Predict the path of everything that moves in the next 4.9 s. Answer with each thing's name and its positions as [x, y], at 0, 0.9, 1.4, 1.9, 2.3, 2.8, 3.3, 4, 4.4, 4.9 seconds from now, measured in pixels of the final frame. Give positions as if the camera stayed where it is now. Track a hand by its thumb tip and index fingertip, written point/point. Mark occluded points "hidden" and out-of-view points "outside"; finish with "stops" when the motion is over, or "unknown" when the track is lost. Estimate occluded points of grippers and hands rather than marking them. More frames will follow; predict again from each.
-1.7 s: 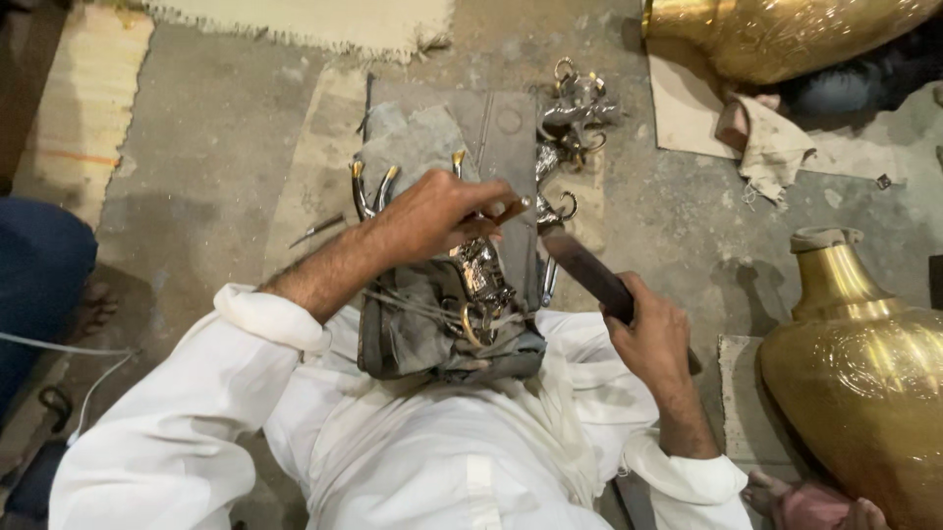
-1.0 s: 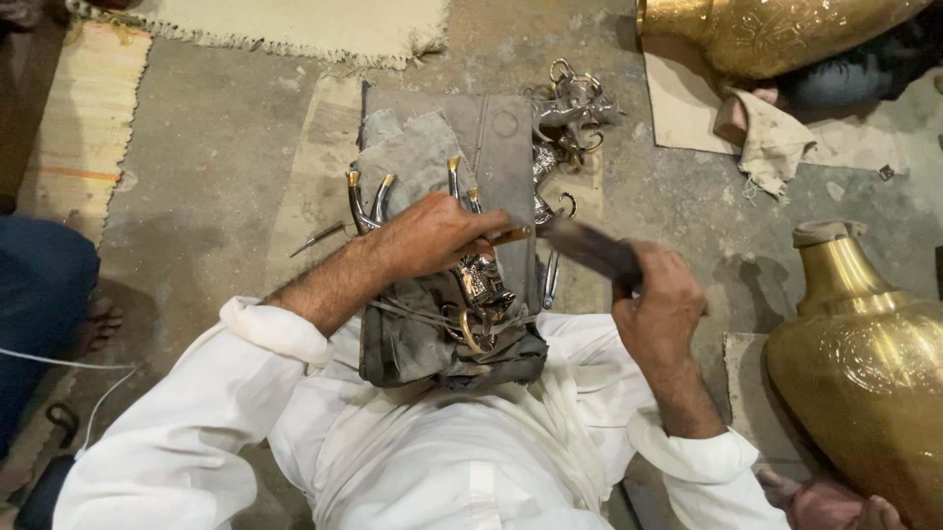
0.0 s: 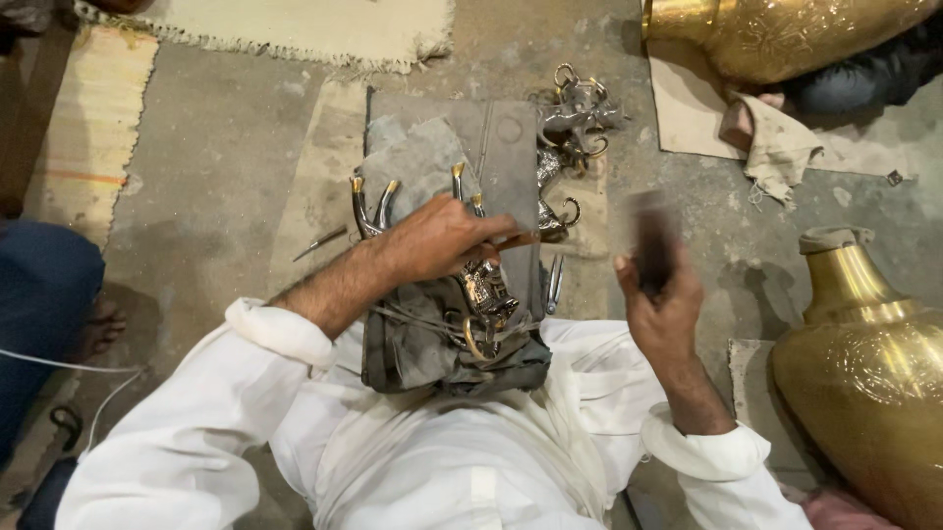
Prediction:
dark wooden striking stick: [656, 262] [615, 280] [661, 252] [636, 264] [618, 268] [622, 267] [620, 258] [632, 252] [628, 269] [607, 257]
left hand: [497, 260]/[510, 233] [502, 258]/[511, 224] [499, 254]/[514, 225] [502, 261]/[519, 232] [497, 256]/[510, 223] [501, 257]/[508, 227] [503, 255]/[508, 225] [506, 258]/[513, 229] [496, 260]/[508, 229] [503, 249]/[501, 214]
right hand: [621, 261]/[640, 245] [595, 294]/[610, 277] [619, 259]/[638, 250] [627, 278]/[636, 258] [605, 287]/[620, 271] [620, 275]/[623, 249] [615, 270]/[622, 247] [620, 263]/[634, 243] [630, 288]/[627, 256] [590, 269]/[605, 249]

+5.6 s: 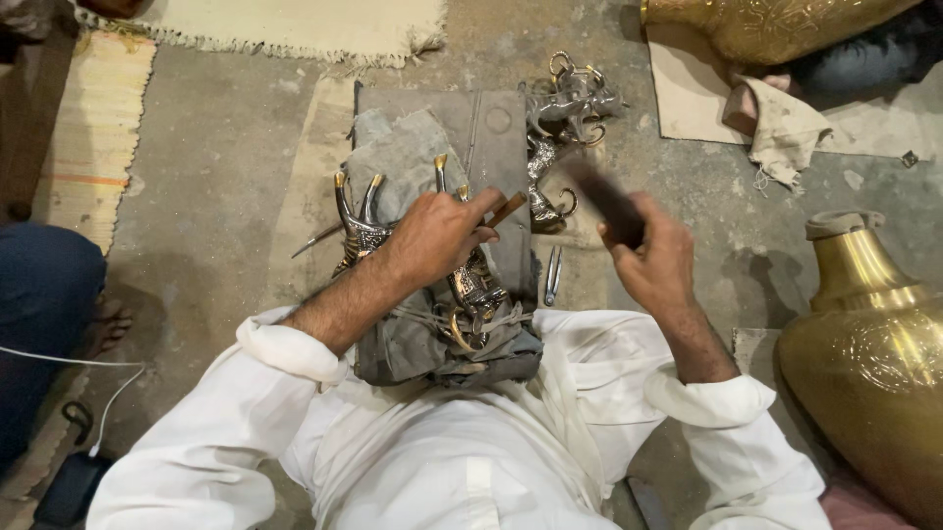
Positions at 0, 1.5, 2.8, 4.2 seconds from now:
dark wooden striking stick: [622, 218] [593, 260] [607, 169] [609, 215]
small brown chisel: [500, 213] [501, 221] [464, 212] [473, 226]
left hand: [498, 239]/[491, 207] [493, 243]/[500, 210] [477, 232]/[465, 202] [477, 241]/[472, 211]
right hand: [606, 228]/[617, 209] [575, 274]/[589, 257] [615, 174]/[596, 154] [606, 230]/[610, 206]

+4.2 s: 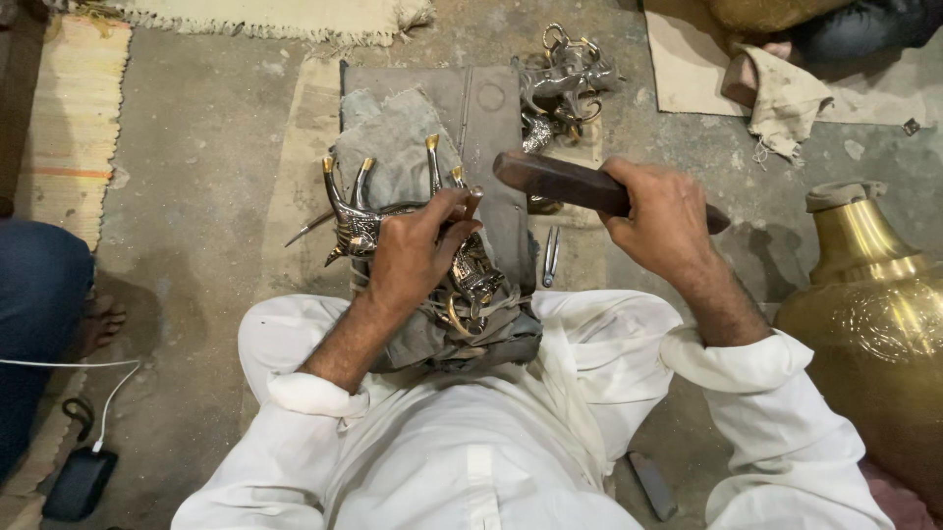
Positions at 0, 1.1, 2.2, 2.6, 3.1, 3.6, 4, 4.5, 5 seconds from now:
dark wooden striking stick: [607, 193] [619, 156] [631, 190] [600, 198] [616, 169] [622, 159] [638, 161] stops
small brown chisel: [469, 209] [476, 208] [436, 210] [449, 225] [464, 217] [468, 210] [468, 210] [473, 209] [465, 212]
left hand: [474, 224]/[467, 193] [478, 225]/[472, 194] [464, 214]/[452, 185] [465, 231]/[454, 210] [472, 229]/[461, 200] stops
right hand: [605, 208]/[608, 184] [607, 170]/[615, 146] [629, 195]/[620, 175] [594, 207]/[590, 183] [612, 174]/[594, 150] [625, 162]/[601, 140] [633, 168]/[614, 145] [638, 172]/[622, 145] [634, 178]/[613, 150]

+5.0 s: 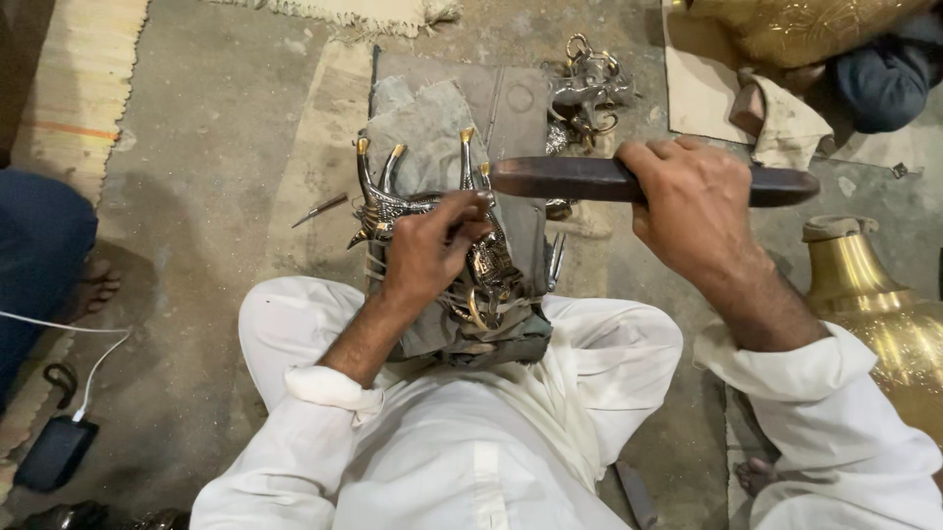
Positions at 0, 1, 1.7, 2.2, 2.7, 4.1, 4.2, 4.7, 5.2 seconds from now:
dark wooden striking stick: [653, 181] [635, 136] [618, 137] [640, 144] [650, 147] [607, 247] [604, 257] [591, 213] [587, 99]
small brown chisel: [479, 209] [453, 215] [463, 216] [462, 222] [472, 216] [436, 175] [433, 173] [443, 168] [443, 172]
left hand: [485, 225]/[481, 197] [473, 226]/[459, 202] [475, 229]/[464, 206] [477, 231]/[465, 206] [475, 231]/[469, 202] [453, 203]/[436, 174] [451, 197]/[433, 172] [462, 182]/[432, 167] [464, 182]/[439, 175]
right hand: [648, 192]/[631, 162] [608, 134]/[586, 122] [615, 143]/[596, 128] [619, 142]/[596, 130] [631, 143]/[613, 126] [581, 281]/[586, 256] [580, 287]/[578, 263] [573, 249]/[581, 220] [556, 99]/[537, 81]

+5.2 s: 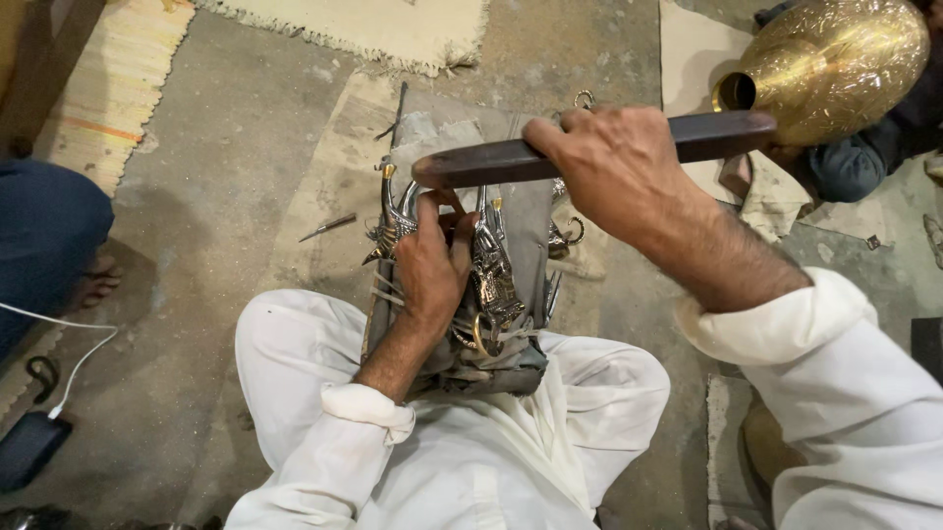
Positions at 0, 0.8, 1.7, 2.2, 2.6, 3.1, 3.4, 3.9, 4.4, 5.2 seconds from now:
dark wooden striking stick: [594, 150] [574, 106] [602, 114] [594, 125] [601, 146] [602, 150] [590, 145] [600, 137] [602, 146] [622, 163]
small brown chisel: [452, 203] [453, 201] [455, 199] [456, 198] [457, 201] [458, 212] [459, 210] [465, 211] stops
left hand: [472, 214]/[448, 205] [469, 212]/[445, 198] [469, 214]/[448, 209] [465, 222]/[446, 211] [466, 218]/[453, 201] [472, 227]/[452, 217] [474, 229]/[454, 211] [474, 230]/[457, 207] [474, 233]/[457, 209] [478, 238]/[461, 218]
right hand: [565, 147]/[549, 129] [571, 124]/[552, 86] [581, 108]/[571, 98] [584, 128]/[570, 115] [599, 159]/[578, 133] [587, 152]/[574, 137] [588, 154]/[567, 135] [589, 145]/[585, 120] [601, 161]/[586, 139] [610, 169]/[592, 150]

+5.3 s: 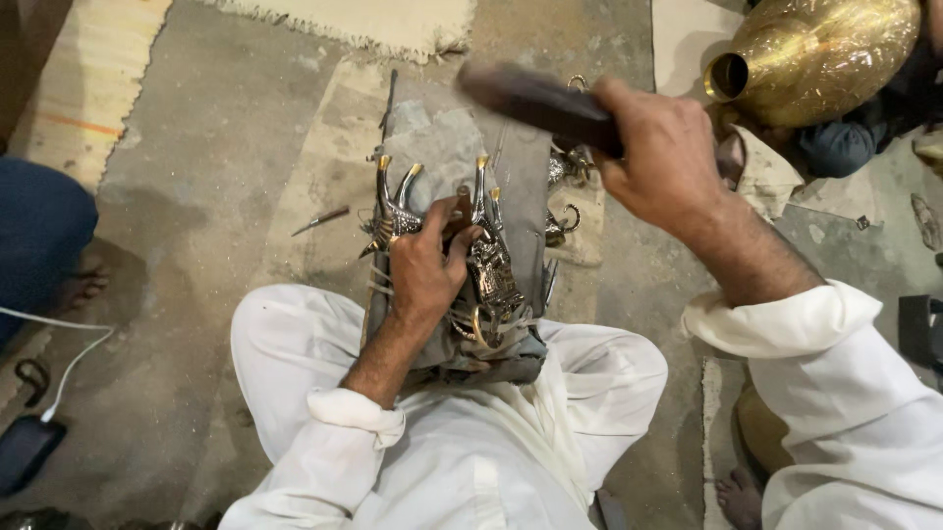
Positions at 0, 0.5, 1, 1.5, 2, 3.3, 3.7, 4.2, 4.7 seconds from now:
dark wooden striking stick: [601, 125] [599, 124] [598, 108] [593, 132] [607, 130] [623, 164] [598, 145] [594, 151] [615, 277]
small brown chisel: [464, 208] [454, 209] [460, 217] [463, 216] [466, 215] [458, 224] [462, 231] [463, 235] [392, 233]
left hand: [477, 227]/[458, 199] [472, 225]/[448, 204] [476, 234]/[456, 207] [475, 232]/[458, 208] [473, 235]/[460, 207] [461, 245]/[452, 208] [470, 242]/[456, 217] [471, 243]/[462, 221] [416, 246]/[398, 223]
right hand: [596, 133]/[586, 108] [596, 125]/[591, 99] [593, 124]/[594, 90] [597, 143]/[589, 113] [603, 145]/[600, 108] [602, 158]/[578, 138] [596, 152]/[587, 122] [595, 152]/[588, 135] [603, 283]/[596, 272]

